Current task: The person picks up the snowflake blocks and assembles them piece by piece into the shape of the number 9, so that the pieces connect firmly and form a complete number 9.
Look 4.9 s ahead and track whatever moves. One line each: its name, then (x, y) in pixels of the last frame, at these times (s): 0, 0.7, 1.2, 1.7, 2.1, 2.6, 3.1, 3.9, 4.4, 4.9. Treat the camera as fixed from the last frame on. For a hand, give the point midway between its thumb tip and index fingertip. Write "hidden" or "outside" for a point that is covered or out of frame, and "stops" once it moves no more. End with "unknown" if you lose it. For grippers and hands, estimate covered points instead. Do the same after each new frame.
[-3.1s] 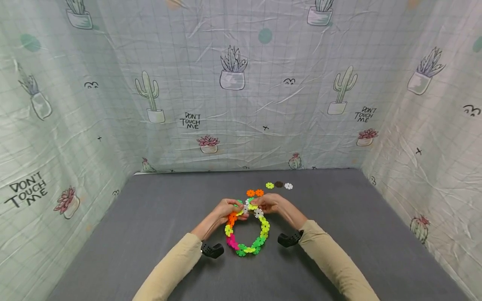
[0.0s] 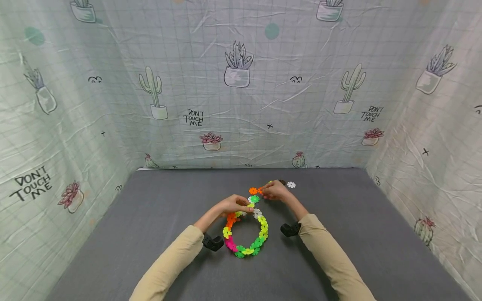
orange snowflake block: (261, 191) (262, 193) (263, 192) (259, 201) (257, 202) (254, 203) (251, 202) stops
right hand: (261, 190) (259, 193) (260, 195) (257, 202) (256, 203) (254, 203) (251, 204) (261, 197) (289, 182) (292, 182)

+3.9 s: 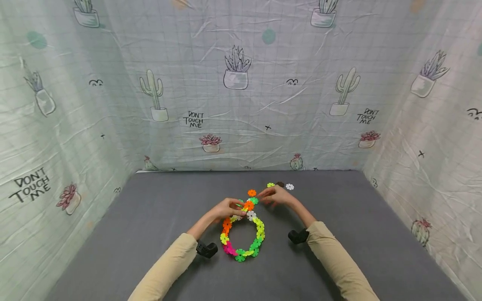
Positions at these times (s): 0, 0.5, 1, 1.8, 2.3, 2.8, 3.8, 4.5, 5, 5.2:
yellow snowflake block: (245, 210) (245, 211) (245, 212) (245, 214) (245, 214) (244, 214) (242, 217) (242, 217) stops
white snowflake block: (289, 186) (289, 186) (289, 186) (288, 190) (261, 203) (255, 201) (253, 205) (253, 206) (251, 207) (248, 206)
right hand: (260, 199) (287, 184) (291, 184) (287, 190) (259, 202) (254, 199) (251, 203) (251, 204) (248, 203) (248, 199)

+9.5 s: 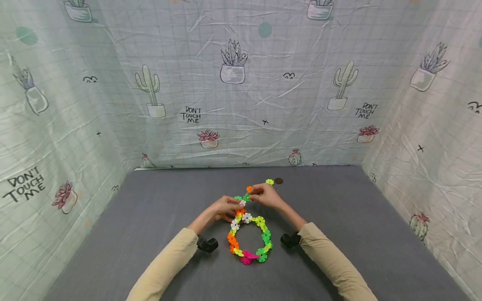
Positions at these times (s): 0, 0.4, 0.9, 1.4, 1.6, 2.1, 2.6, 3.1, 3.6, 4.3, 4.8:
right hand: (246, 198) (247, 199) (249, 199) (246, 200) (245, 201) (247, 201) (254, 192) (276, 179) (273, 180) (275, 182) (277, 186)

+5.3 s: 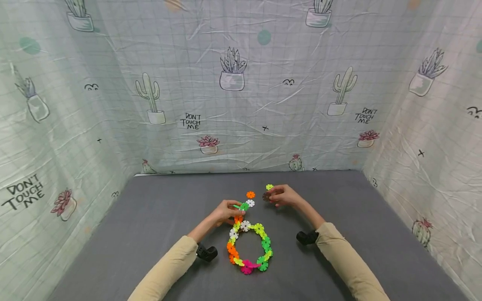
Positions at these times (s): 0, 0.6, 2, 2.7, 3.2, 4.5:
brown snowflake block: (267, 196) (250, 199) (246, 198) (239, 196) stops
yellow snowflake block: (269, 186) (269, 186) (269, 186) (268, 187) (269, 187) (253, 195)
left hand: (243, 209) (244, 204) (241, 205) (238, 197) stops
right hand: (267, 196) (251, 197) (245, 197) (267, 187) (269, 185) (253, 196)

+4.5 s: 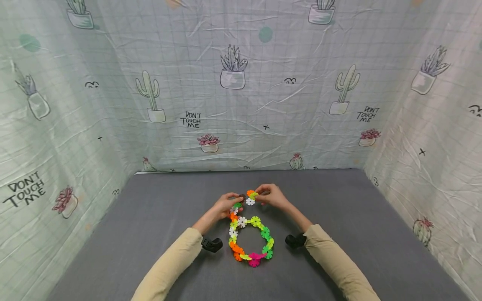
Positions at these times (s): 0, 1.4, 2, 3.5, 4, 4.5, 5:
multicolored snowflake block ring assembly: (251, 235) (250, 237) (249, 237) (255, 230) (257, 231) (260, 232) (261, 231)
yellow snowflake block: (253, 195) (248, 196) (243, 195) (241, 193) (243, 194) stops
white snowflake block: (250, 201) (250, 201) (250, 201) (248, 188) (247, 189) stops
right hand: (253, 196) (249, 197) (250, 198) (247, 186) (246, 187) stops

